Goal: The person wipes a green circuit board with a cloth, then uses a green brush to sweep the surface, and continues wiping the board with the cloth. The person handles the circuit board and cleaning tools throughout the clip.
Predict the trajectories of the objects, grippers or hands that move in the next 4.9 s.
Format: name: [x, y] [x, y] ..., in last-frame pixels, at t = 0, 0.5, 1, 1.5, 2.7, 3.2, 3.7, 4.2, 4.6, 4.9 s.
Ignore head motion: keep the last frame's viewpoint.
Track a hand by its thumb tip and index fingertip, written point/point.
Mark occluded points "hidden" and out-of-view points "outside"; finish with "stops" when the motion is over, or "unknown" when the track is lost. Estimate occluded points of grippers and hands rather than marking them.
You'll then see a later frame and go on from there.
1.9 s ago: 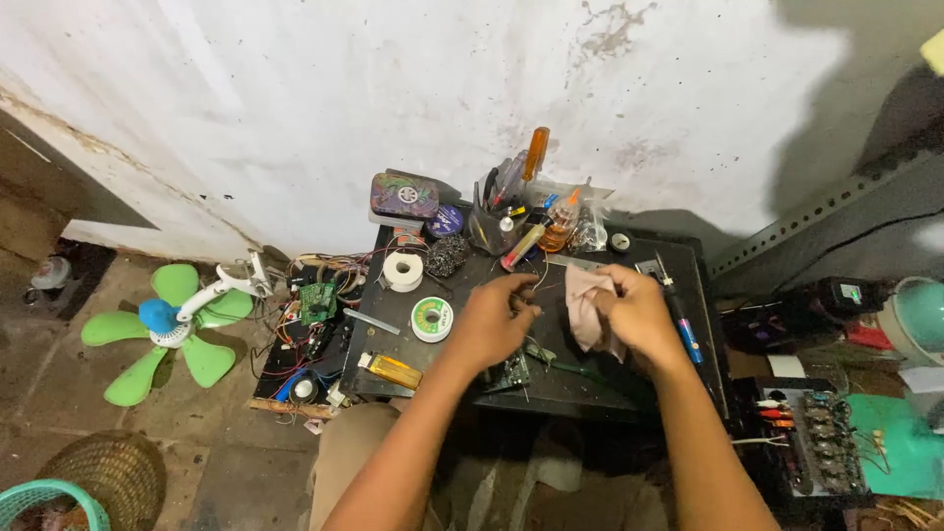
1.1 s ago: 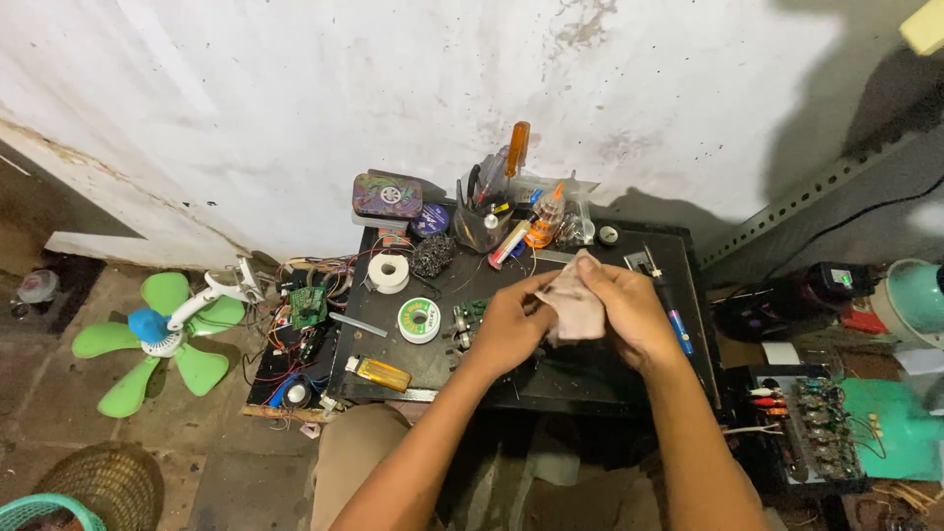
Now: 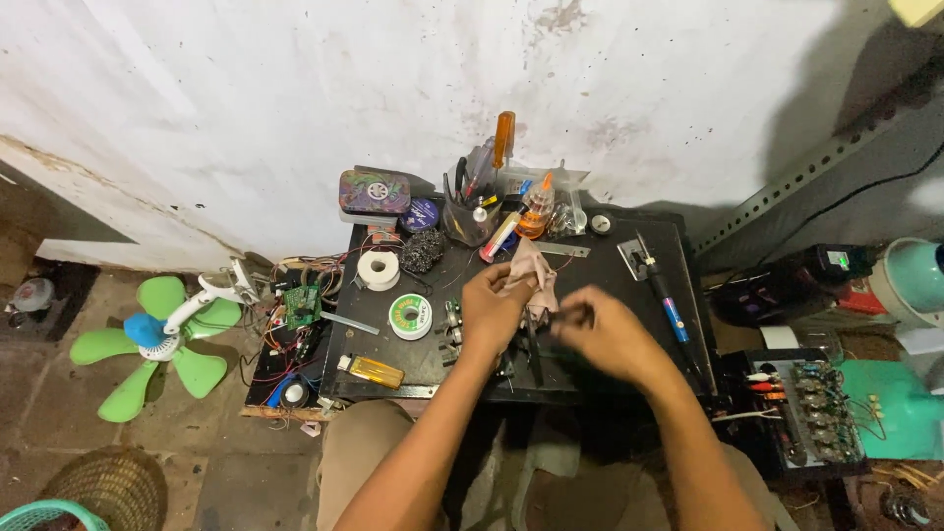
pale pink cloth: [533, 277] [538, 271] [535, 270] [534, 280] [555, 303] [543, 303] [539, 303] [550, 287] [545, 296] [532, 347]
green circuit board with knobs and wires: [460, 332] [460, 332] [460, 332] [460, 332] [460, 332] [460, 332] [460, 332] [460, 332] [460, 332] [487, 339]
thin dark metal tweezers: [534, 355] [548, 341] [569, 289] [556, 293] hidden hidden hidden hidden hidden hidden
left hand: [533, 283]/[521, 269] [530, 269]/[528, 260] [517, 267]/[521, 247] [528, 261]/[528, 250] [560, 285]/[550, 264] [552, 280]/[551, 268] [537, 263]/[529, 245] [544, 268]/[545, 270] [535, 272]/[535, 272] [471, 281]/[464, 274]
right hand: [560, 333]/[564, 309] [542, 348]/[545, 352] [572, 298]/[562, 298] [557, 296]/[548, 299] [576, 267]/[566, 288] [567, 281]/[552, 274] [555, 295]/[555, 304] [548, 289]/[552, 285] [540, 297]/[535, 314] [527, 349]/[537, 377]

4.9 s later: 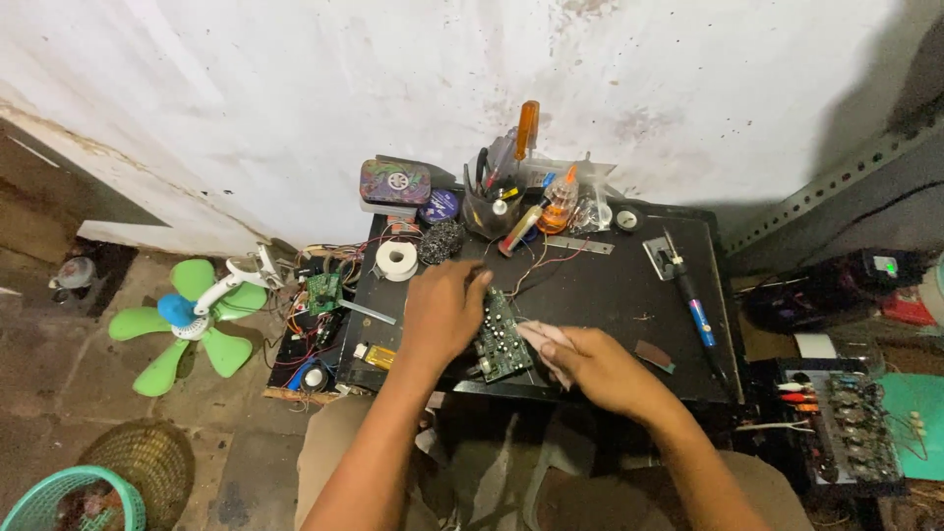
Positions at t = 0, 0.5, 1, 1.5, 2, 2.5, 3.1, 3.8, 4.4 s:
pale pink cloth: [547, 345] [544, 352] [566, 326] [574, 310] [552, 318] [609, 320] [671, 287] [603, 267] [521, 295]
green circuit board with knobs and wires: [499, 336] [498, 338] [511, 310] [518, 274] [503, 267] [470, 264] [457, 326] [466, 340] [445, 306]
left hand: [488, 275]/[481, 268] [482, 299]/[465, 293] [484, 263]/[479, 259] [447, 243]/[485, 228] [435, 252]/[491, 244] [403, 245]/[444, 267] [413, 275]/[446, 292] [423, 292]/[441, 313] [382, 258]/[426, 278]
right hand: [542, 347]/[552, 376] [538, 343]/[535, 367] [562, 319]/[548, 334] [575, 301]/[547, 310] [553, 313]/[524, 315] [604, 323]/[577, 305] [674, 279]/[642, 274] [598, 244]/[579, 276] [505, 294]/[511, 309]

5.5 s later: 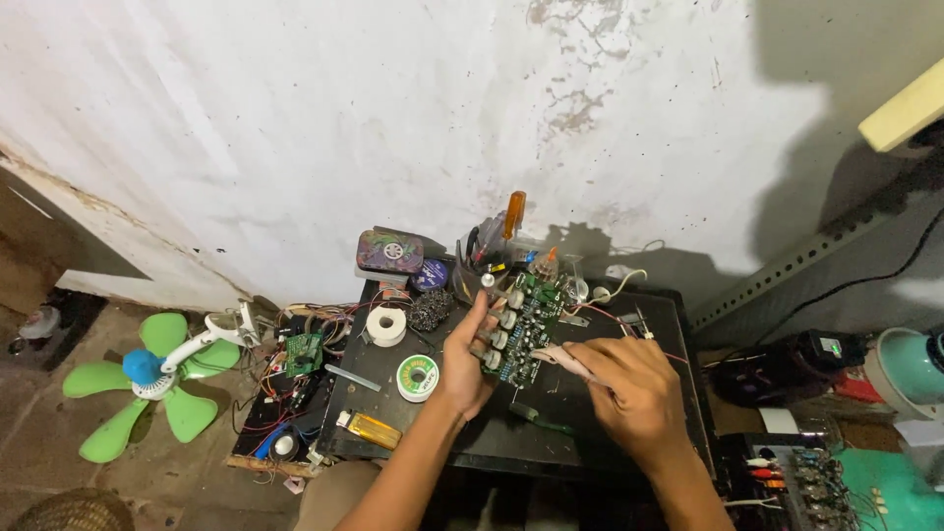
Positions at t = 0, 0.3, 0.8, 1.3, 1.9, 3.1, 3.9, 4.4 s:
pale pink cloth: [566, 361] [560, 360] [556, 363] [556, 361] [556, 361] [586, 343] [578, 349] [566, 357]
green circuit board with knobs and wires: [522, 329] [519, 326] [516, 326] [516, 326] [515, 324] [517, 334] [518, 355] [519, 359]
left hand: [478, 300]/[513, 295] [475, 305]/[503, 291] [474, 312]/[490, 288] [473, 304]/[500, 294] [467, 299]/[503, 293] [483, 293]/[516, 297] [525, 278]/[531, 321] [508, 294]/[517, 328]
right hand: [591, 366]/[567, 347] [565, 362]/[555, 344] [561, 368]/[550, 343] [568, 366]/[558, 347] [560, 363]/[557, 344] [632, 354]/[593, 336] [602, 349]/[575, 345] [582, 354]/[562, 352]

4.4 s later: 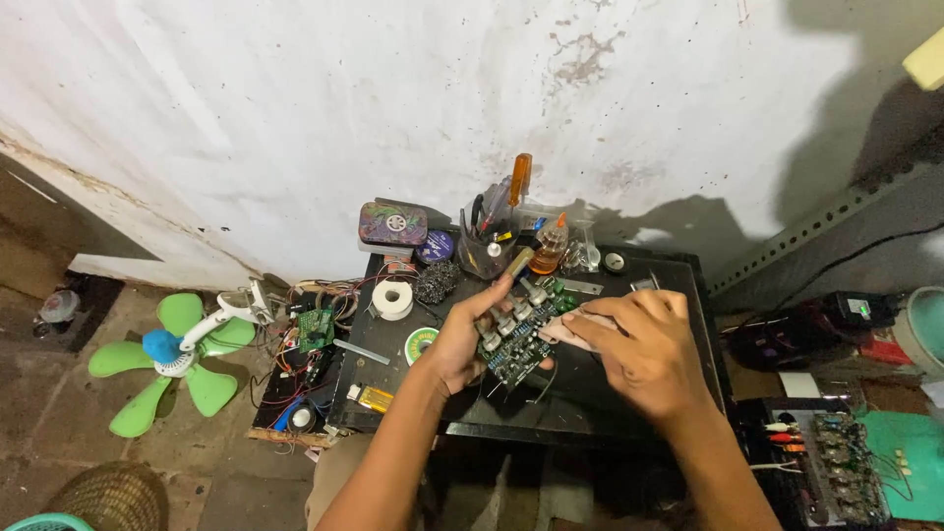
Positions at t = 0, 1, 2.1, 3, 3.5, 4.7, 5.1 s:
pale pink cloth: [575, 329] [589, 324] [580, 321] [609, 320] [600, 328] [594, 340] [594, 341]
green circuit board with knobs and wires: [527, 332] [523, 341] [524, 338] [527, 361] [531, 370] [528, 385] [527, 385]
left hand: [512, 264]/[524, 300] [523, 279]/[532, 308] [527, 275]/[519, 289] [532, 291]/[540, 326] [533, 305]/[537, 328] [524, 315]/[528, 340] [525, 315]/[526, 338]
right hand: [593, 325]/[571, 324] [611, 326]/[586, 324] [595, 327]/[577, 322] [641, 310]/[604, 316] [617, 321]/[590, 329] [606, 327]/[586, 336] [602, 329]/[584, 336]

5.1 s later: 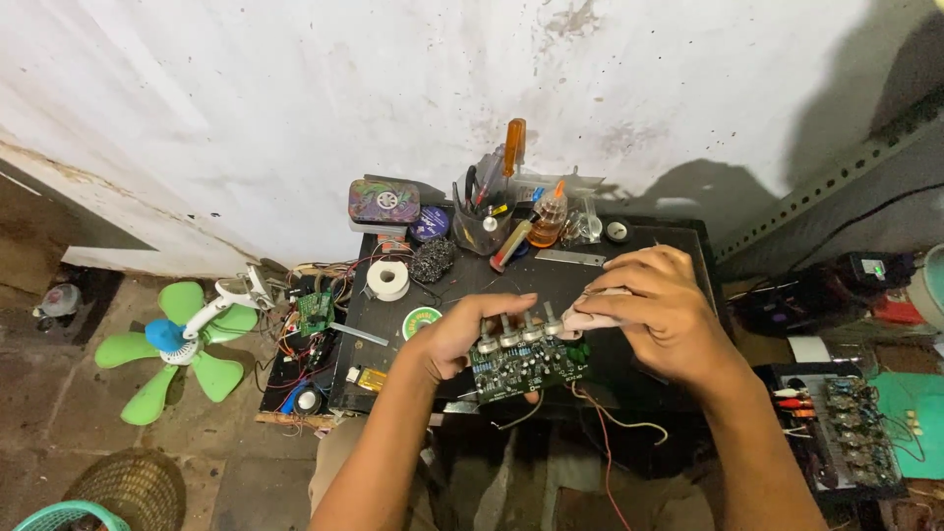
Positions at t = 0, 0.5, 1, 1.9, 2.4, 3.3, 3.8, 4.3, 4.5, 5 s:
pale pink cloth: [594, 314] [597, 312] [611, 296] [613, 297] [576, 320] [542, 340] [559, 333] [541, 336] [540, 336] [527, 347]
green circuit board with knobs and wires: [528, 361] [532, 360] [531, 351] [528, 338] [528, 277] [517, 267] [506, 263] [494, 264] [490, 266] [476, 262]
left hand: [523, 290]/[525, 314] [537, 298]/[549, 317] [532, 292]/[545, 296] [528, 271]/[500, 307] [485, 257]/[503, 270] [474, 283]/[481, 267] [455, 262]/[470, 262] [466, 300]/[456, 272] [462, 291]/[461, 259] [442, 285]/[461, 240]
right hand: [603, 301]/[584, 309] [612, 300]/[593, 308] [634, 289]/[612, 292] [637, 291]/[612, 290] [608, 341]/[586, 303] [579, 353]/[542, 317] [601, 350]/[562, 312] [556, 348]/[544, 315] [550, 350]/[537, 325] [528, 361]/[524, 348]

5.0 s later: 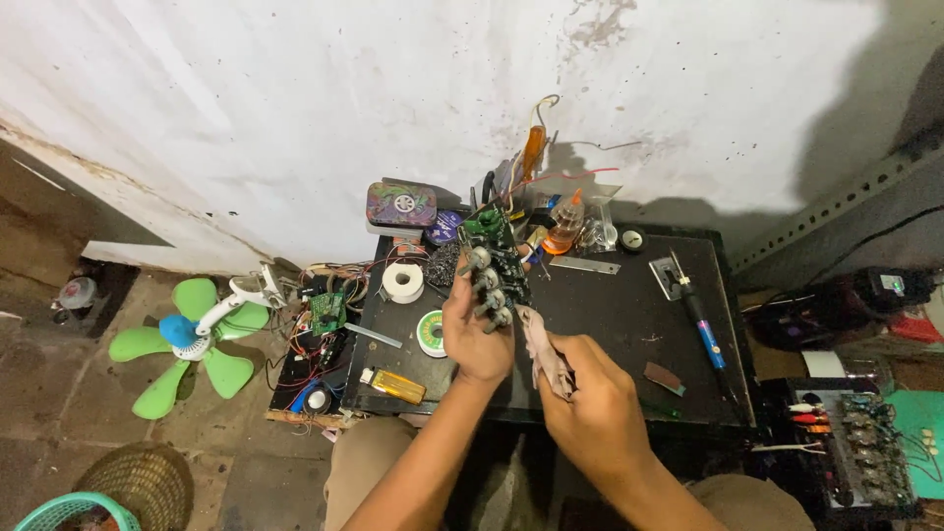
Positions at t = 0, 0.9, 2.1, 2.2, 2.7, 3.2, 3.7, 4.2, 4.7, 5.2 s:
pale pink cloth: [544, 351] [529, 350] [543, 350] [538, 351] [555, 350] [628, 311] [596, 335] [570, 341] [578, 342] [580, 342]
green circuit board with knobs and wires: [494, 265] [484, 262] [510, 263] stops
left hand: [460, 287]/[479, 243] [445, 278]/[472, 260] [469, 277]/[505, 244] [468, 276]/[511, 243] [468, 268]/[514, 246] [455, 256]/[523, 240] [463, 262]/[535, 248] [464, 261]/[520, 240] [463, 259]/[519, 245] [459, 259]/[528, 248]
right hand: [546, 365]/[541, 353] [527, 359]/[530, 350] [575, 370]/[546, 329] [568, 368]/[542, 332] [588, 378]/[557, 332] [626, 320]/[634, 316] [592, 340]/[592, 326] [605, 372]/[576, 325] [617, 367]/[584, 328] [620, 371]/[583, 324]

